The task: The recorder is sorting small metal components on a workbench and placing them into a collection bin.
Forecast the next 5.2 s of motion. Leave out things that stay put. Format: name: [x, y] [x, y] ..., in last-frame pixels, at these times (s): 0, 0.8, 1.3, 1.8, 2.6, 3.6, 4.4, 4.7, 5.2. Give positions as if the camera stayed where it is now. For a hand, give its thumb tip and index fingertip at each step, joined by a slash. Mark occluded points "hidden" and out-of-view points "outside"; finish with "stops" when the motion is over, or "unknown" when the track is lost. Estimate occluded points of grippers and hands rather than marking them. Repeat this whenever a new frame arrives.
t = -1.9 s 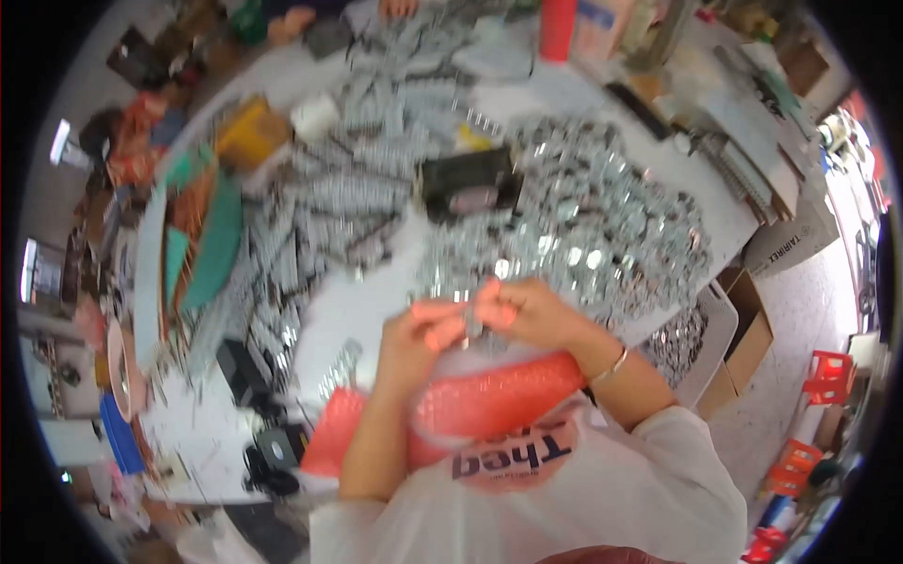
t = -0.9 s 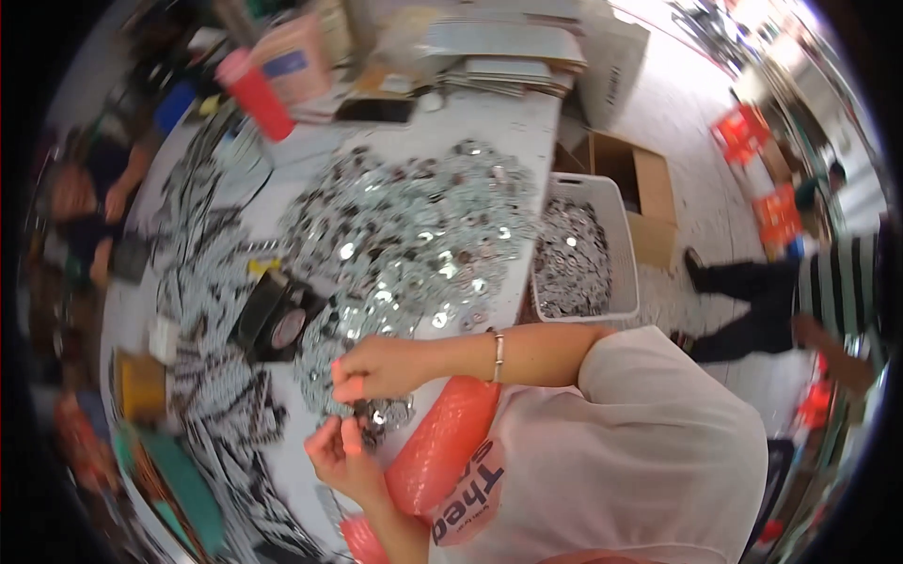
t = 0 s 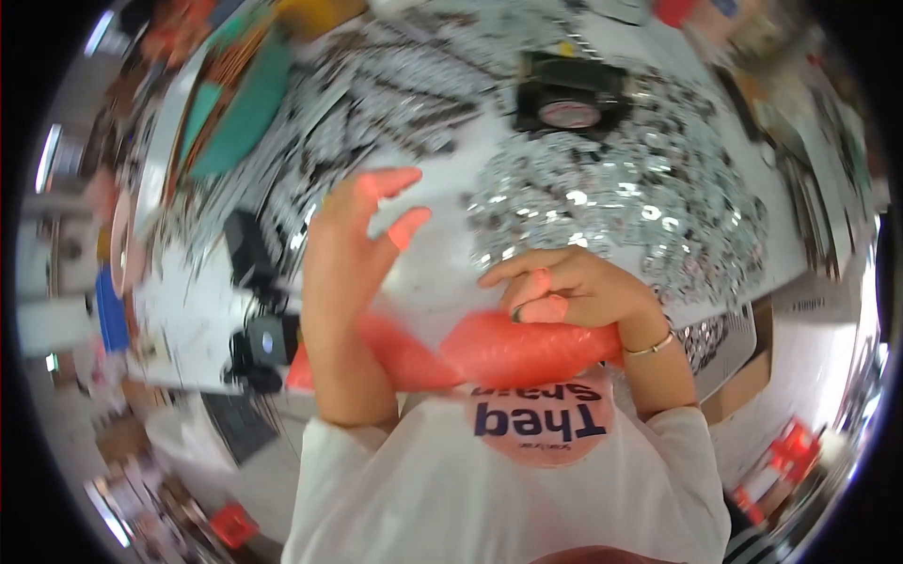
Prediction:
long silver strip of linked metal parts: hidden [459, 239] [516, 218] [496, 243] [517, 249] [523, 221] [502, 246] [499, 248] [508, 254]
left hand: [419, 222]/[408, 184] [500, 236]/[466, 195] [488, 213]/[483, 191] [498, 254]/[496, 235] [513, 258]/[516, 241] [501, 233]/[509, 204] [508, 257]/[503, 232] [504, 262]/[499, 237] [514, 261]/[506, 241]
right hand: [530, 311]/[522, 306] [530, 277]/[530, 274] [546, 224]/[551, 224] [530, 233]/[533, 236] [549, 231]/[554, 247] [549, 217]/[549, 227] [548, 244]/[551, 246] [540, 251]/[542, 249] [540, 254]/[547, 259]

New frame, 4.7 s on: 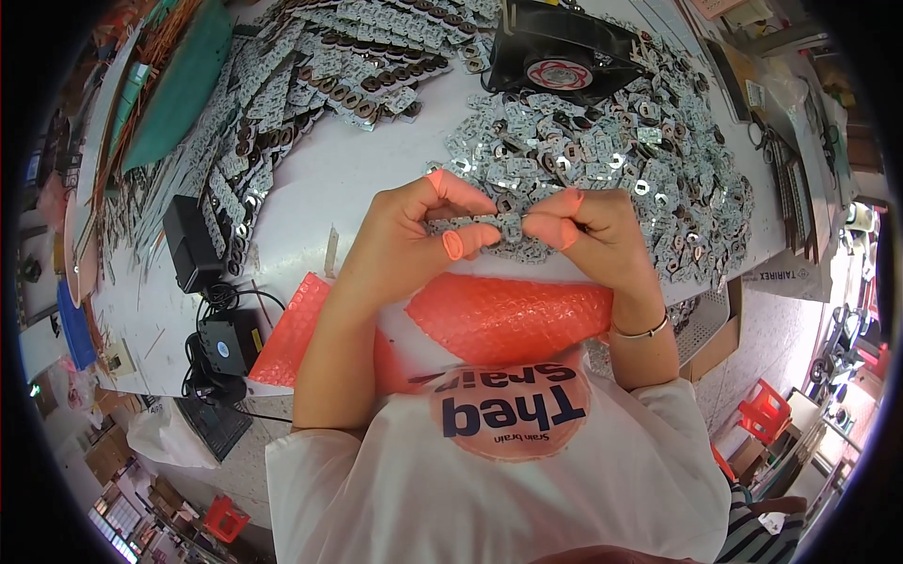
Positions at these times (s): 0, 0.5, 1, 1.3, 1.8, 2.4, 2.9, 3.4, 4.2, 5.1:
long silver strip of linked metal parts: [483, 223] [493, 230] [504, 223] [500, 213] [510, 187] [498, 219] [504, 213] [507, 226] [532, 190] [524, 186]
left hand: [490, 240]/[484, 210] [503, 240]/[494, 216] [503, 224]/[504, 206] [503, 214]/[502, 196] [491, 207]/[496, 182] [502, 226]/[496, 205] [500, 227]/[502, 201] [509, 228]/[504, 208] [514, 204]/[514, 179] [513, 197]/[515, 177]
right hand: [531, 228]/[533, 225] [532, 232]/[538, 236] [543, 206]/[540, 216] [543, 199]/[538, 214] [545, 187]/[533, 179] [535, 227]/[533, 231] [545, 203]/[546, 219] [547, 204]/[543, 217] [564, 193]/[562, 186] [560, 187]/[557, 177]

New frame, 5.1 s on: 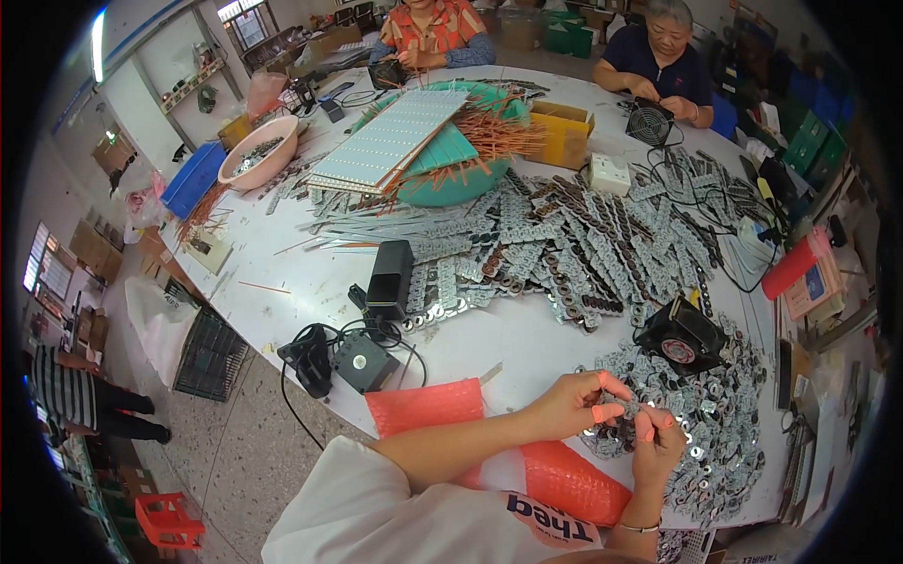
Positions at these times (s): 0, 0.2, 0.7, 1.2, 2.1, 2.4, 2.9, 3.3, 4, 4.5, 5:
long silver strip of linked metal parts: [624, 406] [625, 407] [623, 409] [623, 411] [630, 420] [620, 402] [625, 407] [630, 417] [626, 409] [624, 431] [633, 417]
left hand: [617, 409]/[623, 398] [616, 413]/[622, 400] [617, 411]/[622, 399] [617, 415]/[619, 400] [619, 418]/[624, 405] [610, 406]/[617, 391] [605, 411]/[616, 401] [618, 419]/[629, 406] [619, 411]/[627, 402] [615, 424]/[619, 415] [618, 419]/[625, 403]
right hand: [642, 416]/[643, 410] [647, 416]/[645, 415] [646, 416]/[644, 414] [633, 420]/[632, 422] [638, 424]/[637, 432] [636, 409]/[630, 414] [633, 415]/[626, 422] [640, 416]/[637, 418] [640, 416]/[635, 417] [634, 428]/[629, 439] [639, 419]/[636, 432]

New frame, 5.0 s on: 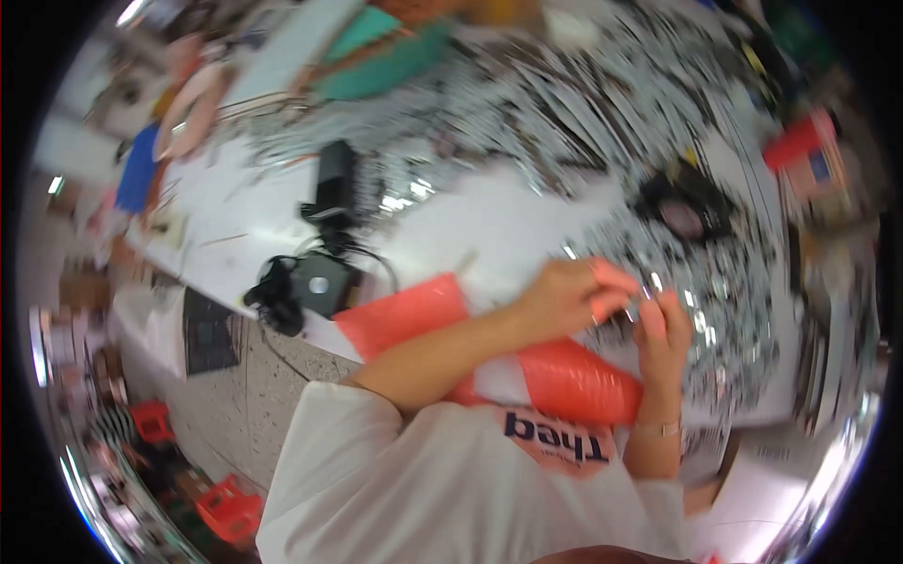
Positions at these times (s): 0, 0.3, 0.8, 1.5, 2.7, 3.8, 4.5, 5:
long silver strip of linked metal parts: [635, 299] [622, 292] [622, 299] [622, 293] [648, 286] [644, 306] [620, 298] [617, 293]
left hand: [618, 303]/[624, 284] [605, 293]/[610, 274] [602, 302]/[610, 285] [598, 296]/[603, 277] [621, 304]/[621, 294] [623, 311]/[635, 291] [605, 308]/[616, 278] [604, 309]/[607, 281]
right hand: [642, 300]/[641, 315] [635, 296]/[632, 308] [642, 298]/[627, 310] [639, 299]/[626, 307] [671, 283]/[660, 275] [656, 309]/[649, 307] [629, 297]/[623, 303] [639, 285]/[625, 298]

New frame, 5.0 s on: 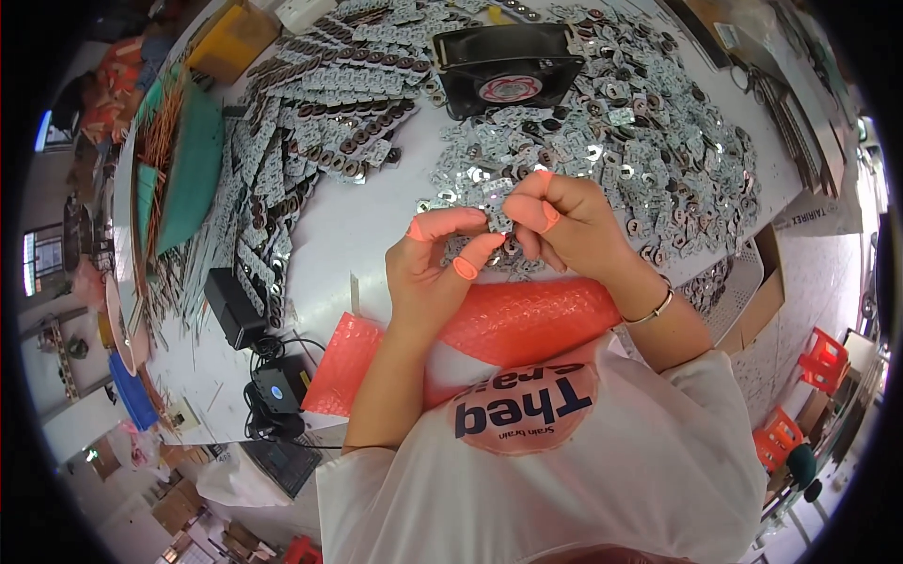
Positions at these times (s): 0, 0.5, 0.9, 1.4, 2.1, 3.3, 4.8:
white plastic basket: [722, 293] [722, 293] [722, 293] [722, 293] [722, 293] [722, 293] [686, 282]
red bubble wrap sheet: [477, 327] [477, 327] [457, 355] [465, 350] [486, 335] [446, 324] [446, 324]
left hand: [497, 245]/[475, 220] [498, 259]/[471, 194] [528, 274]/[498, 176] [572, 276]/[548, 175] [482, 232]/[449, 165] [685, 487]/[764, 340] [622, 325]/[622, 321]
right hand: [515, 197]/[515, 217] [591, 180]/[575, 188] [478, 360]/[482, 349] [493, 386]/[500, 370] [512, 339]/[510, 323] [736, 323]/[746, 321] [679, 329]/[690, 320]

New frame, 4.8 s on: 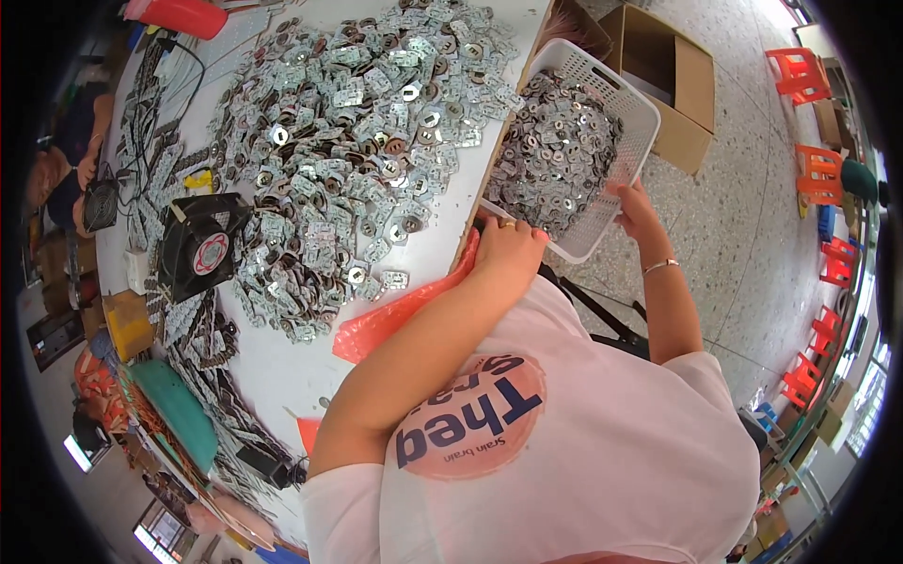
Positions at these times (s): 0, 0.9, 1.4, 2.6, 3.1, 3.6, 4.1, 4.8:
white plastic basket: [567, 148] [575, 163] [559, 177] [574, 152] [563, 186] [564, 163] [562, 200] [559, 199]
pile of small silver metal pieces: [353, 148] [353, 148] [353, 148] [363, 134] [408, 142] [370, 159] [319, 160] [311, 157]
left hand: [525, 255]/[526, 248] [521, 249]/[511, 242] [498, 273]/[492, 261] [496, 255]/[495, 247] [497, 270]/[493, 263] [480, 248]/[484, 245] [500, 267]/[492, 257] [501, 264]/[499, 260]
right hand: [612, 189]/[618, 169] [641, 225]/[635, 194] [618, 202]/[621, 175] [400, 285]/[364, 254] [448, 86]/[430, 44] [391, 323]/[360, 312] [430, 155]/[410, 127] [466, 128]/[446, 102]

